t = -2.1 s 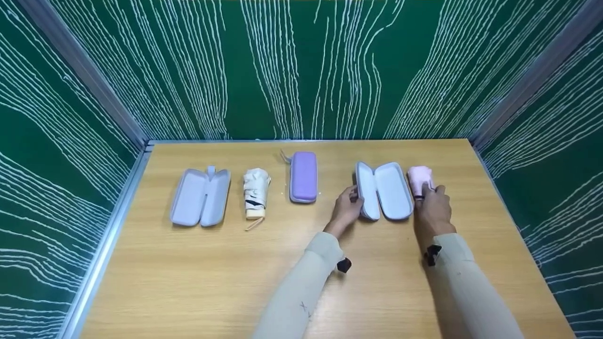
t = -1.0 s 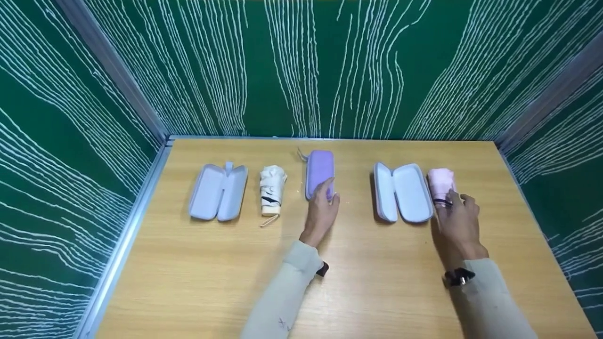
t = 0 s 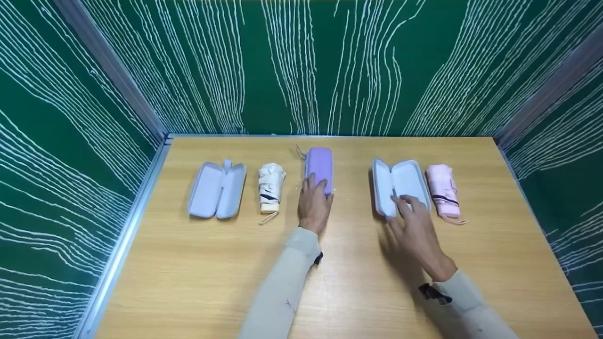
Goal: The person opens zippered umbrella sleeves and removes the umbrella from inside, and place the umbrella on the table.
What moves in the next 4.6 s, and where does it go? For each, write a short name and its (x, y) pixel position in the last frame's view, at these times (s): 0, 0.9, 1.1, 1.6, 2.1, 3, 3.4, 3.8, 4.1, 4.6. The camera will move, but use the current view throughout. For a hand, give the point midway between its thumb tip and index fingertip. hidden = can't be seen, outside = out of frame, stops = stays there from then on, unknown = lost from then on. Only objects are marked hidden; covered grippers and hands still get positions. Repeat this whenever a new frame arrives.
right hand: (403, 205) (371, 196) (367, 193) (361, 187) (357, 183) (356, 181) (356, 180) (355, 180) (354, 178) (350, 176)

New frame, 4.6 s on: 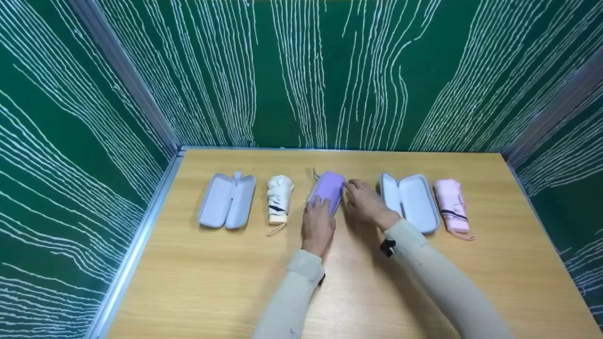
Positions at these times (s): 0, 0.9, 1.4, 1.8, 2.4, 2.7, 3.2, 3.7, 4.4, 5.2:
purple zippered umbrella case: (326, 194) (327, 196) (328, 196) (328, 199) (329, 202) (329, 203) (327, 207) stops
left hand: (341, 207) (341, 208) (341, 209) (340, 213) (342, 212) (341, 213) (339, 218) (336, 220) stops

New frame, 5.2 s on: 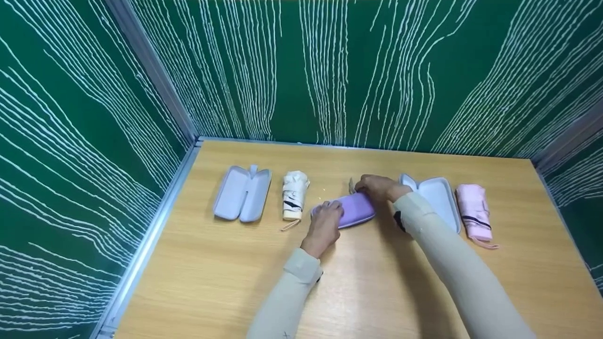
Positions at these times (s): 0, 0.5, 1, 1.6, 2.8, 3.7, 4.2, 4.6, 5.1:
right hand: (372, 190) (371, 191) (376, 190) (381, 192) (391, 199) (393, 200) (393, 203) (393, 205) (392, 208)

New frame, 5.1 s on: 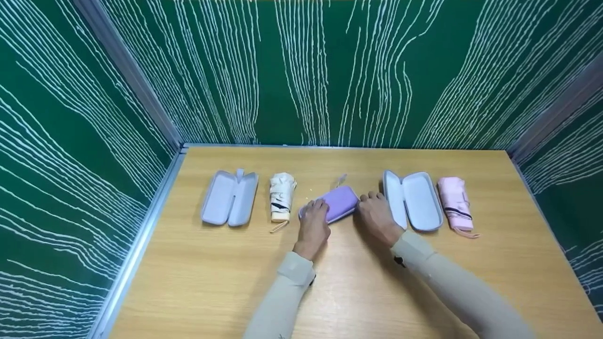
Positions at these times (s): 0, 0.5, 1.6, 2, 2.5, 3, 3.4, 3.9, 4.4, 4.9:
right hand: (377, 204) (376, 206) (369, 209) (367, 212) (362, 213) stops

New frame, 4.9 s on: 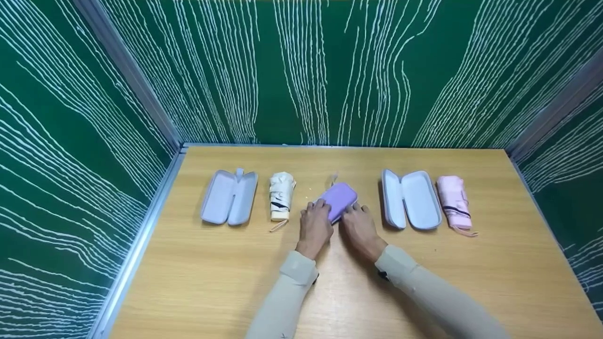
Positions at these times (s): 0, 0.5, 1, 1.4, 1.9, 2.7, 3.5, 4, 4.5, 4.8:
right hand: (357, 210) (355, 213) (355, 216) (356, 218) (356, 219) (357, 222) (357, 221) (357, 222) stops

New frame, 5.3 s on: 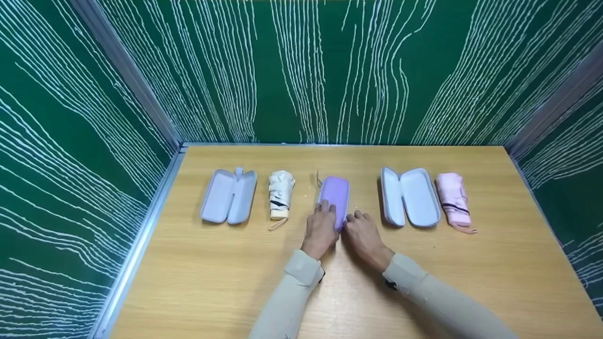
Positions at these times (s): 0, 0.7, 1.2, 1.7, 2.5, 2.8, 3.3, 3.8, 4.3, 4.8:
left hand: (346, 217) (349, 216) (350, 215) (355, 215) (356, 217) (357, 217) (358, 217) (360, 213) stops

